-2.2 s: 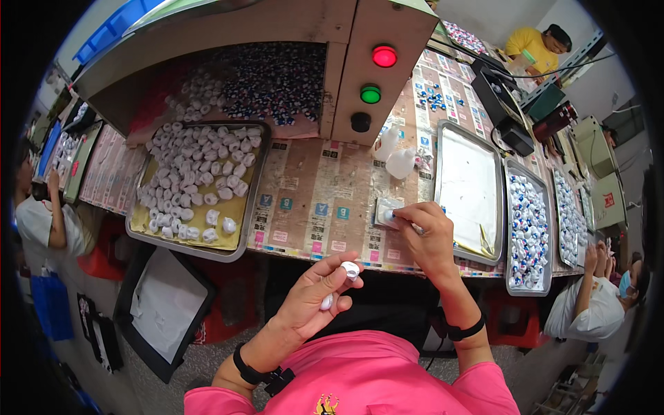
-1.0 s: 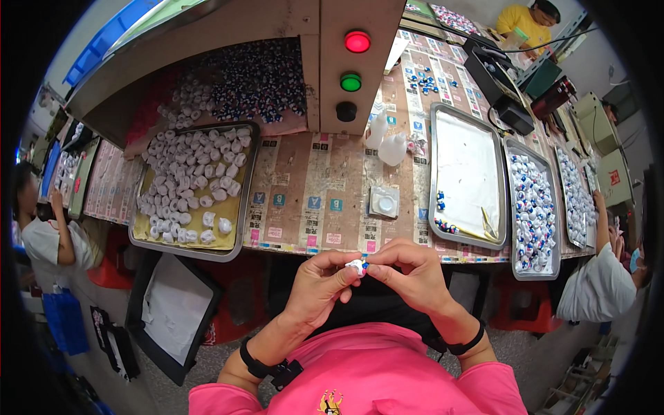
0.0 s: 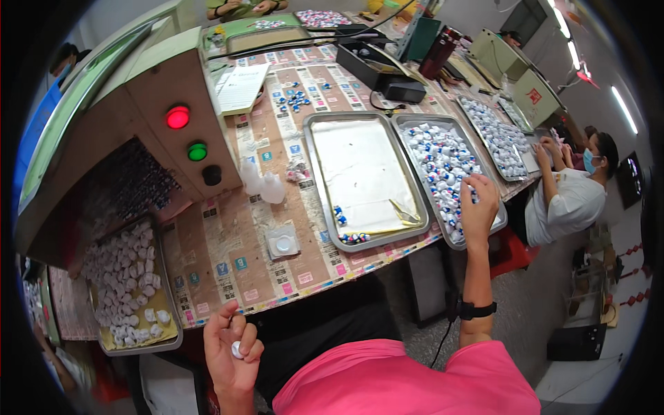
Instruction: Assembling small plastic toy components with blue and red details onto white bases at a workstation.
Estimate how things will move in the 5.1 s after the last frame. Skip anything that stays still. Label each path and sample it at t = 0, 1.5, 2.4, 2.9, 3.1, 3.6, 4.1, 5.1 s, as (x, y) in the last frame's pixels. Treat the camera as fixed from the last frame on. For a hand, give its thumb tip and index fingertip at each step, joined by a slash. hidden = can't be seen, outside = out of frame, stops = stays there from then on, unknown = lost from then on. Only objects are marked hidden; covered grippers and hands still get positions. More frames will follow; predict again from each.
white plastic toy base: (238, 350) (264, 319) (269, 308) (276, 304) (277, 308) (286, 311) hidden hidden
small blue and red toy piece: hidden (303, 244) (287, 243) (281, 302) (282, 307) (294, 311) hidden hidden
left hand: (212, 313)/(234, 302) (269, 321)/(266, 305) (265, 315)/(264, 298) (276, 313)/(272, 294) (279, 318)/(272, 300) (266, 305)/(281, 305) (226, 332)/(217, 318) (164, 296)/(142, 284)
right hand: (468, 184)/(470, 180) (310, 245)/(302, 234) (298, 243)/(292, 239) (291, 301)/(285, 293) (292, 307)/(286, 299) (307, 314)/(301, 307) (474, 185)/(477, 179) (445, 194)/(444, 187)

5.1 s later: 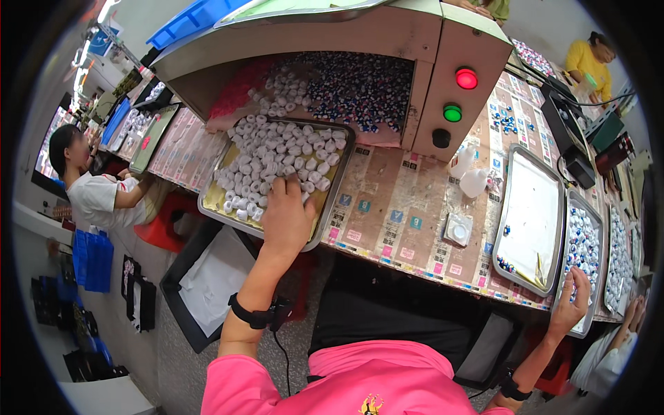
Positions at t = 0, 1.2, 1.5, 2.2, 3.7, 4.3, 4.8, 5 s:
handful of white toy bases: hidden (284, 206) (332, 242) (405, 275) (396, 274) (400, 273) (406, 273) (383, 277)
white plastic toy base: hidden hidden hidden (427, 269) (424, 264) (425, 275) (440, 269) (544, 246)
small blue and red toy piece: hidden hidden hidden (503, 262) (455, 246) (434, 273) (451, 270) (548, 247)
left hand: (310, 200)/(297, 176) (276, 182)/(297, 185) (326, 210)/(339, 218) (419, 268)/(429, 259) (417, 265)/(425, 255) (423, 275)/(427, 264) (421, 271)/(430, 260) (393, 267)/(407, 251)
right hand: (573, 277)/(575, 271) (532, 273)/(534, 264) (513, 267)/(513, 262) (504, 265)/(501, 255) (463, 250)/(463, 242) (443, 277)/(441, 268) (461, 273)/(458, 267) (550, 253)/(552, 249)

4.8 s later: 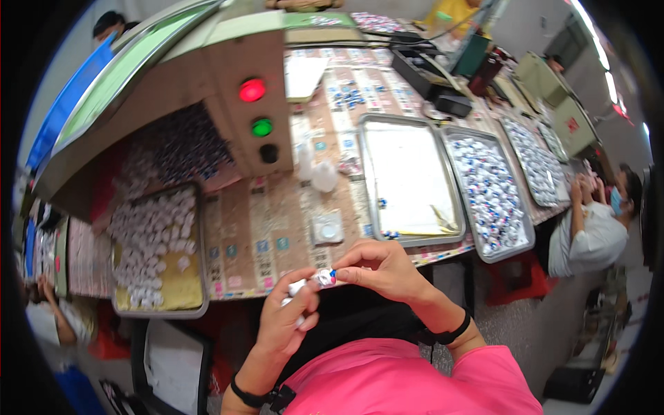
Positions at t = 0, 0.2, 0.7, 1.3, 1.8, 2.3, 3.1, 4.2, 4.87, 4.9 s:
handful of white toy bases: (295, 296) (278, 308) (285, 311) (281, 322) (284, 317) (285, 328) (293, 307) (276, 309) (273, 318) (275, 319)
white plastic toy base: (324, 277) (433, 198) hidden hidden hidden hidden hidden hidden hidden hidden
small blue and red toy piece: (333, 275) (437, 197) hidden hidden hidden hidden hidden hidden hidden hidden
white plastic toy base: hidden (280, 291) (290, 295) (290, 298) (294, 287) (297, 291) (313, 283) hidden hidden hidden
small blue and red toy piece: hidden hidden hidden (385, 206) (349, 237) (331, 229) (320, 282) hidden hidden hidden
left hand: (306, 288)/(313, 272) (281, 296)/(290, 273) (279, 287)/(294, 278) (277, 294)/(287, 283) (286, 288)/(293, 271) (291, 295)/(299, 277) (310, 291)/(310, 274) (271, 280)/(291, 270) (264, 292)/(284, 284) (265, 292)/(285, 284)
right hand: (344, 273)/(340, 268) (443, 201)/(443, 197) (465, 197)/(465, 189) (395, 209)/(387, 201) (355, 242)/(350, 232) (342, 230)/(335, 224) (330, 281)/(324, 272) (502, 187)/(504, 179) (391, 231)/(388, 226) (389, 230)/(386, 225)

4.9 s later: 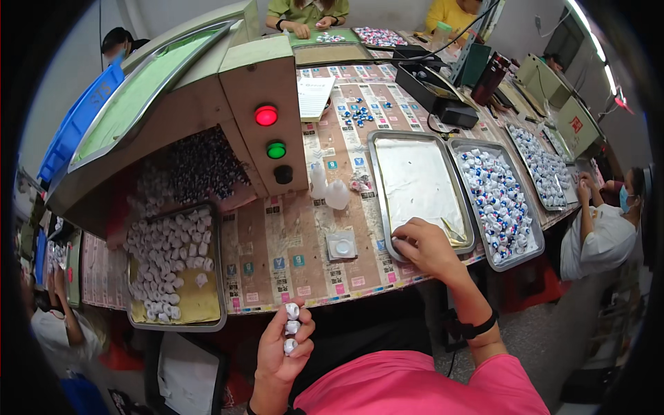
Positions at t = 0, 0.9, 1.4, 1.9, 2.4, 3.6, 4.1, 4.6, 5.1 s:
handful of white toy bases: (292, 332) (309, 332) (305, 335) (306, 337) (309, 338) (322, 318) (301, 341) (305, 345) (310, 342)
white plastic toy base: (293, 310) (320, 299) (316, 302) (316, 305) (320, 305) (343, 306) hidden hidden hidden
small blue and red toy piece: hidden (376, 268) (369, 259) (352, 244) (345, 247) (352, 307) hidden hidden hidden
white plastic toy base: hidden hidden hidden hidden hidden hidden (307, 319) (311, 321) (321, 318)
left hand: (282, 307)/(302, 299) (308, 300)/(318, 286) (304, 302)/(315, 289) (304, 305)/(313, 292) (313, 307)/(319, 293) (342, 312)/(346, 295) (299, 309)/(313, 309) (298, 315)/(313, 306) (308, 312)/(327, 299)
right hand: (401, 244)/(399, 239) (380, 270)/(379, 260) (373, 265)/(367, 256) (361, 244)/(356, 235) (357, 247)/(350, 242) (362, 309)/(355, 299) (521, 212)/(522, 204) (405, 237)/(401, 226) (415, 244)/(409, 229)

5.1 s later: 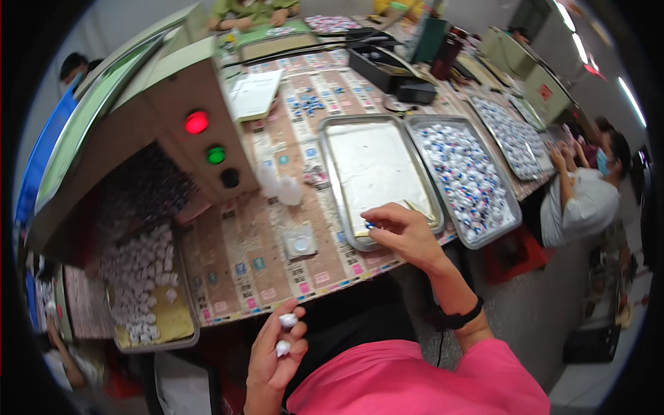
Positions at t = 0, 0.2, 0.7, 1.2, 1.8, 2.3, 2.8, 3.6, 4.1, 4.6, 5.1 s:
handful of white toy bases: (282, 347) (287, 340) (285, 331) (280, 325) (282, 328) hidden hidden (280, 324) (280, 321) hidden hidden
white plastic toy base: (288, 321) (293, 314) (287, 306) (283, 309) (284, 311) (283, 314) (283, 311) (295, 312) (331, 282) hidden hidden
small blue and red toy piece: (369, 224) (352, 242) (318, 293) (319, 287) (326, 260) (310, 245) (298, 242) (293, 315) (336, 284) hidden hidden
left hand: (274, 316)/(292, 301) (282, 312)/(298, 294) (270, 306)/(285, 287) (274, 311)/(277, 294) (277, 315)/(283, 295) (276, 318)/(284, 299) (277, 318)/(284, 298) (292, 319)/(295, 300) (296, 310)/(303, 295) (165, 308)/(163, 294) (167, 228)/(147, 200)
right hand: (375, 231)/(366, 216) (359, 247)/(349, 234) (330, 294)/(318, 284) (330, 288)/(319, 279) (338, 259)/(327, 246) (323, 243)/(315, 232) (313, 242)/(306, 236) (310, 313)/(300, 303) (349, 284)/(345, 275) (484, 175)/(483, 168) (472, 220)/(470, 214)

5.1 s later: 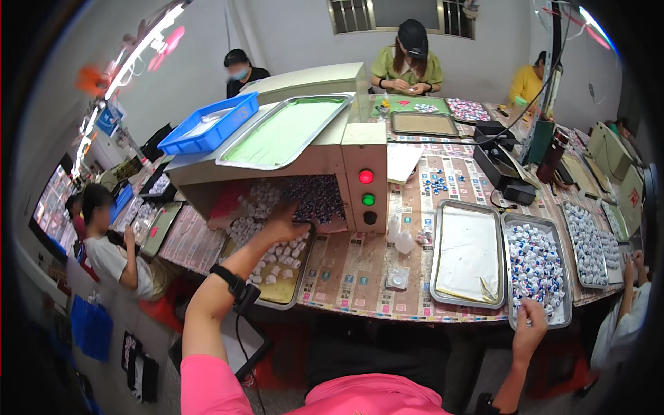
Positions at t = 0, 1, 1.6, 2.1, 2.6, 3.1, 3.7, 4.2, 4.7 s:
handful of blue and red toy pieces: hidden hidden hidden hidden (310, 202) (388, 266) (450, 282) stops
left hand: (307, 227)/(299, 201) (322, 201)/(312, 188) (325, 198)/(316, 186) (331, 192)/(322, 181) (321, 206)/(317, 195) (406, 263)/(405, 250) (459, 292)/(465, 280) (460, 289)/(465, 261) (383, 276)/(386, 265)
right hand: (526, 309)/(527, 303) (461, 328)/(460, 321) (463, 322)/(461, 314) (465, 328)/(464, 320) (461, 333)/(460, 327) (453, 332)/(454, 324) (477, 314)/(478, 306) (475, 289)/(478, 272) (470, 278)/(460, 264)

